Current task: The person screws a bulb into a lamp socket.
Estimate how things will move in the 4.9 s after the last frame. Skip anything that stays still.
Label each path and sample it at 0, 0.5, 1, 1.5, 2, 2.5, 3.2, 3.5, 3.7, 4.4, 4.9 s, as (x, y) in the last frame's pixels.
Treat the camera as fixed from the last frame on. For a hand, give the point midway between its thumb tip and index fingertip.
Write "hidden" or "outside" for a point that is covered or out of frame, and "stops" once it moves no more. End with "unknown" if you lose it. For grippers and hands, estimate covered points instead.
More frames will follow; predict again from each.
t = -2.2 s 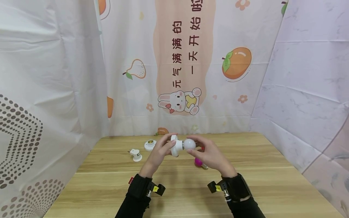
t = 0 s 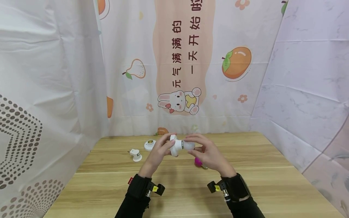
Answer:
white light bulb: (189, 145) (189, 145) (189, 145) (189, 145) (189, 145) (189, 145) (189, 146) (189, 146) (189, 146) (188, 144) (186, 136)

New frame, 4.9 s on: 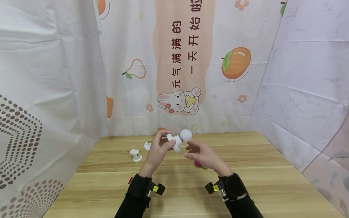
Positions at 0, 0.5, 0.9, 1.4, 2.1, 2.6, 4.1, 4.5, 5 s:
white light bulb: (185, 136) (184, 131) (181, 131) (182, 135) (179, 145) (178, 151) (177, 158) (177, 156) (177, 153)
round white lamp socket: (175, 142) (179, 143) (181, 144) (182, 147) (178, 155) (177, 160) (176, 166) (176, 164) (176, 161)
left hand: (176, 138) (179, 142) (181, 145) (183, 147) (181, 156) (182, 163) (179, 170) (179, 169) (180, 166)
right hand: (188, 150) (187, 149) (188, 146) (188, 148) (181, 160) (181, 166) (181, 172) (181, 170) (181, 166)

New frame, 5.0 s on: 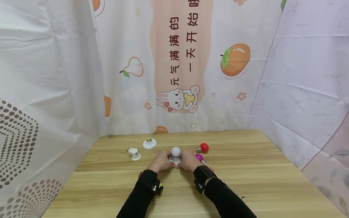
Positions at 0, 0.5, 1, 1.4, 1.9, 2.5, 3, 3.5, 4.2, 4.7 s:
round white lamp socket: (149, 143) (149, 143) (149, 143) (152, 143) (154, 146) (158, 151) (158, 155) (164, 159) (171, 164) (173, 164)
left hand: (179, 165) (175, 158) (162, 143) (159, 144) (159, 148) (161, 151) (162, 158) (167, 163) (174, 167) (180, 167)

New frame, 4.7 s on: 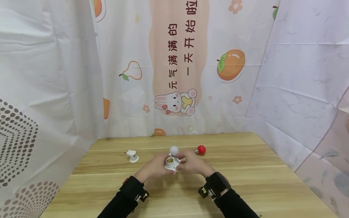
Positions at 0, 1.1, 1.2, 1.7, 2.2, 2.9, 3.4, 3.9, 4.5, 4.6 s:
round white lamp socket: (172, 163) (178, 149) (178, 147) (177, 144) (174, 143) (171, 143) (170, 142) (172, 144) stops
left hand: (177, 168) (181, 150) (181, 148) (179, 145) (176, 141) (172, 140) stops
right hand: (177, 164) (185, 152) (185, 151) (186, 148) (182, 149) (187, 145) (197, 148) (193, 163) stops

